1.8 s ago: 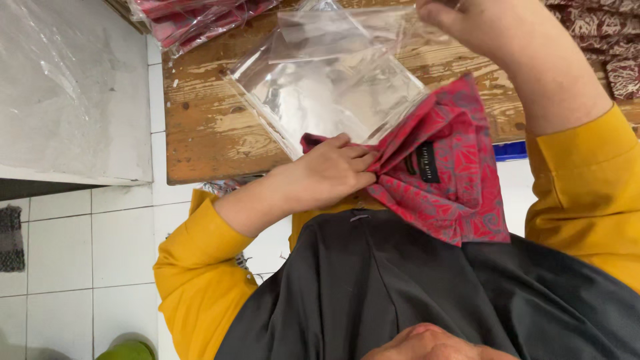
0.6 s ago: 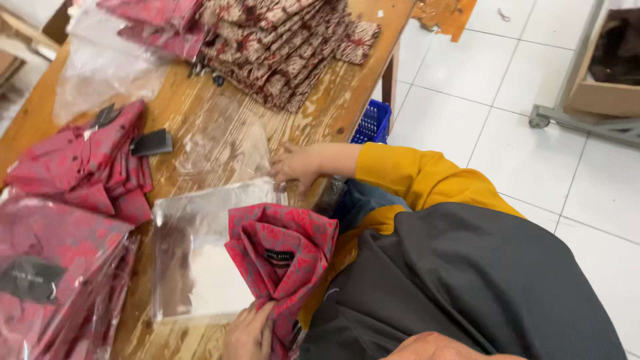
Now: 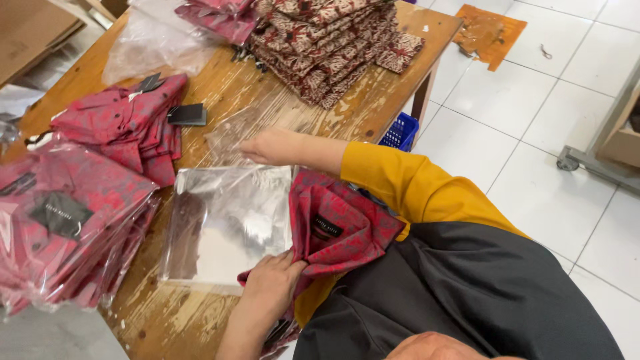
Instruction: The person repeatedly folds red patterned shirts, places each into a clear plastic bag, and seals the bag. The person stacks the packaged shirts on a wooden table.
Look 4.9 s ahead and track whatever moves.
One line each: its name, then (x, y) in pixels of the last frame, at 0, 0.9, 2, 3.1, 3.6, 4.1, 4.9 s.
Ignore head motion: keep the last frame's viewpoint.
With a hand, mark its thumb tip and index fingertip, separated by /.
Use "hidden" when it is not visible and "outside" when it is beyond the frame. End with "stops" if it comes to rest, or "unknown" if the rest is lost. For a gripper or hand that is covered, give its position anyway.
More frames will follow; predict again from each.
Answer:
red patterned shirt: (335, 228) (326, 236) (206, 218) (229, 225) (265, 191) (258, 178) (240, 176)
clear plastic bag: (245, 130) (237, 178) (206, 206) (237, 201) (274, 189) (261, 185) (244, 182)
stack of clear plastic bags: (228, 225) (228, 225) (228, 225) (228, 225) (201, 262) (222, 283) (223, 277)
left hand: (295, 274)/(301, 259) (290, 302)/(294, 280) (238, 250)/(231, 244) (82, 279)/(73, 265) (239, 278)/(235, 265) (289, 265)/(283, 259) (266, 246)/(260, 238)
right hand: (252, 161)/(252, 156) (239, 167)/(239, 160) (262, 223)/(245, 224) (257, 139)/(264, 132) (199, 201)/(185, 174) (259, 243)/(238, 216) (268, 217)/(245, 205)

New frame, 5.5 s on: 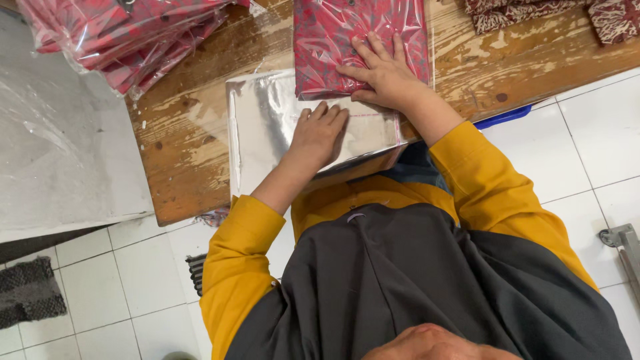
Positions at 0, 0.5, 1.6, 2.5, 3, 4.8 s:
red patterned shirt: (360, 42) (357, 46) (346, 53) (236, 60) (141, 36) (128, 32)
clear plastic bag: (360, 52) (358, 56) (347, 57) (239, 62) (143, 38) (130, 34)
stack of clear plastic bags: (295, 135) (295, 135) (295, 135) (295, 135) (339, 62) outside
left hand: (348, 139)/(352, 129) (366, 158)/(373, 149) (295, 109)/(295, 105) (245, 38)/(235, 20) (56, 30)/(60, 31) (134, 6)/(124, 0)
right hand: (354, 103)/(339, 72) (355, 102)/(339, 70) (428, 99)/(426, 90) (349, 99)/(348, 69) (335, 81)/(340, 39) (398, 40)/(384, 32)

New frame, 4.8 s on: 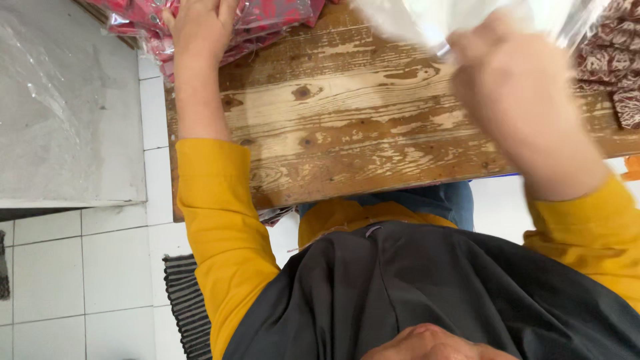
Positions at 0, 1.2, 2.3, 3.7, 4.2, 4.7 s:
stack of clear plastic bags: (470, 20) (366, 117) (333, 101) (397, 94) (396, 102) (396, 102)
red patterned shirt: hidden outside (403, 98) (369, 88) (301, 118) (426, 174)
left hand: outside outside (354, 103)/(330, 82) (360, 104)/(347, 90) (279, 172)/(273, 158) (378, 186)/(386, 181)
right hand: (471, 71)/(460, 61) (424, 71)/(402, 68) (446, 129)/(459, 102) (394, 148)/(385, 127) (406, 89)/(409, 80) unknown

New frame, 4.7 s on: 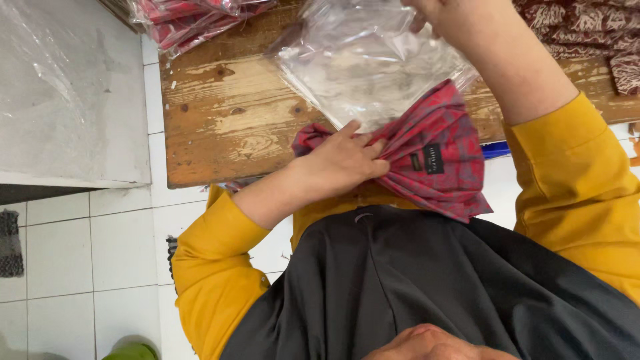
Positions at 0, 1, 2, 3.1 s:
red patterned shirt: (420, 155) (429, 157) (371, 103) (445, 147)
clear plastic bag: (394, 55) (385, 20) (360, 35) (387, 36)
left hand: (369, 169)/(378, 164) (338, 191)/(343, 175) (351, 141)/(343, 134) (358, 178)/(360, 163)

